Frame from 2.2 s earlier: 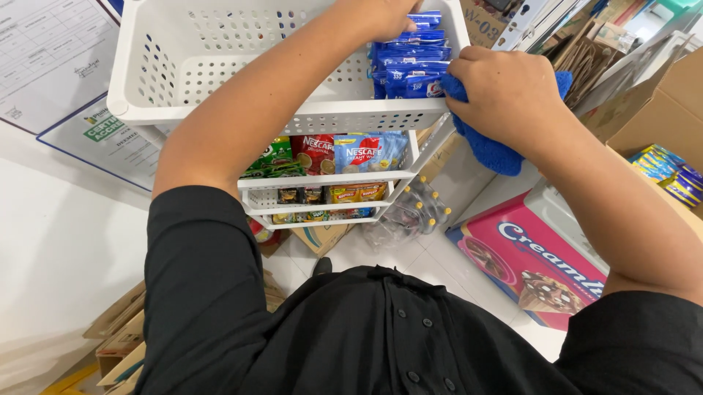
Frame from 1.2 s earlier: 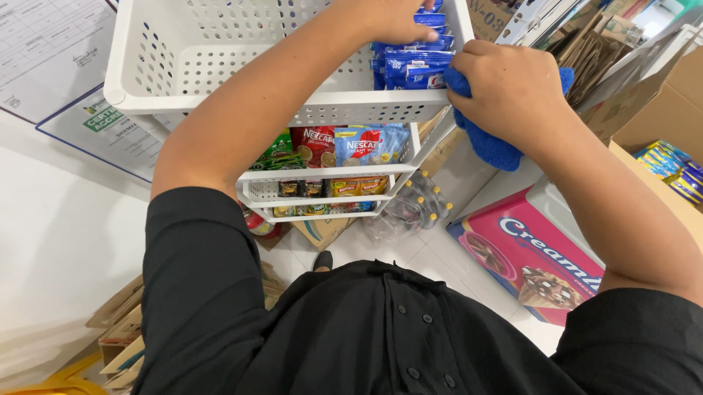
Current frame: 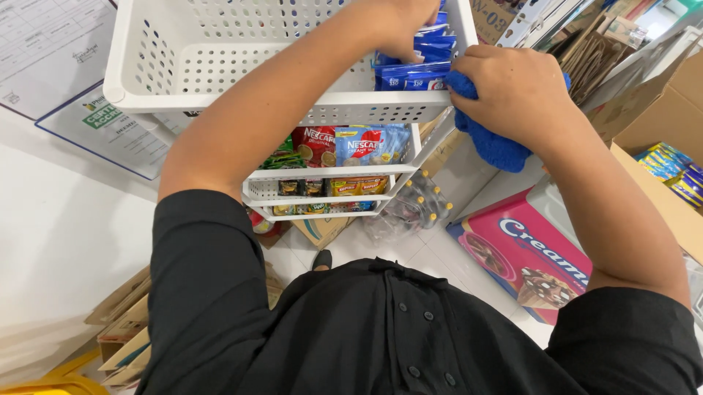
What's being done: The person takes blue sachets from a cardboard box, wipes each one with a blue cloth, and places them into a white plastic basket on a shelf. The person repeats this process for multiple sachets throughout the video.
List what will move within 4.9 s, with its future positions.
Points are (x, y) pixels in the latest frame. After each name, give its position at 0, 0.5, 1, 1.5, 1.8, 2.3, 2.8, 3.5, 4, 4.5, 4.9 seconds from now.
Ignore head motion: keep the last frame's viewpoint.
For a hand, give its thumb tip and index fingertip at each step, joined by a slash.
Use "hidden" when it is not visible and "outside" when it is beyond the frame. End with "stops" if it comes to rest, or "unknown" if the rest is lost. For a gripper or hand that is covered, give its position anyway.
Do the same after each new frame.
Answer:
blue cloth: (497, 137) (503, 133) (545, 113) (587, 252) (632, 298) outside outside outside outside outside outside
light blue milk sachet: hidden hidden hidden hidden (629, 182) (629, 182) (629, 182) (586, 201) (581, 197) (595, 233) (605, 232)
row of dark blue sachets: (420, 57) (416, 46) (429, 42) (432, 67) (432, 67) hidden hidden hidden hidden hidden hidden
left hand: (414, 64)/(428, 17) (380, 81)/(374, 77) (466, 101)/(457, 81) (528, 274)/(561, 225) (587, 303)/(615, 268) (665, 281)/(668, 273) (684, 208)/(693, 197) (582, 212)/(578, 188) (565, 199)/(557, 192) (578, 234)/(570, 220) (579, 235)/(575, 217)
right hand: (459, 89)/(468, 75) (463, 90)/(454, 72) (547, 87)/(564, 69) (594, 300)/(672, 291) (645, 312)/(661, 303) outside outside outside outside outside outside

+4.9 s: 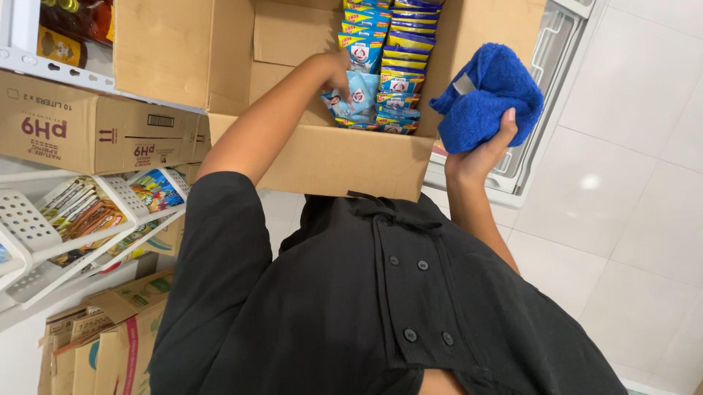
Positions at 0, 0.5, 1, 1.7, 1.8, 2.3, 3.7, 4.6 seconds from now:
blue cloth: (489, 99) (484, 103) (477, 98) (468, 104) (469, 104) (467, 102) (45, 265) outside
purple and yellow sachet: (416, 4) (416, 4) (416, 4) (416, 4) (416, 4) (414, 34) outside outside
left hand: (345, 105)/(343, 72) (326, 91)/(342, 84) (372, 38)/(373, 31) (402, 31)/(410, 10) (404, 35)/(405, 16) (419, 37)/(402, 24) (69, 333)/(69, 284) outside
right hand: (511, 117)/(505, 102) (508, 117)/(500, 101) (499, 113)/(498, 96) (491, 113)/(489, 95) (491, 113)/(487, 95) (490, 106)/(487, 94) (59, 284)/(56, 257) (30, 378)/outside

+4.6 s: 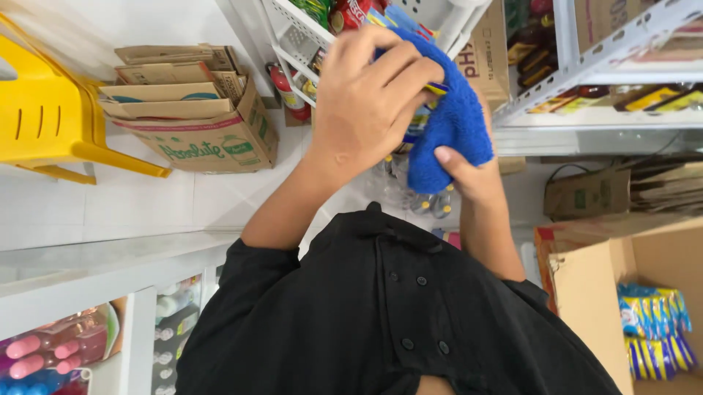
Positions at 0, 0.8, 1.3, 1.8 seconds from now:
blue cloth: (450, 115) (436, 117) (457, 44) (432, 8)
purple and yellow sachet: (433, 90) outside outside outside
left hand: (432, 88)/(436, 80) (445, 33)/outside outside outside
right hand: (444, 159)/(461, 96) (424, 128)/(440, 77) (423, 40)/(445, 29) outside

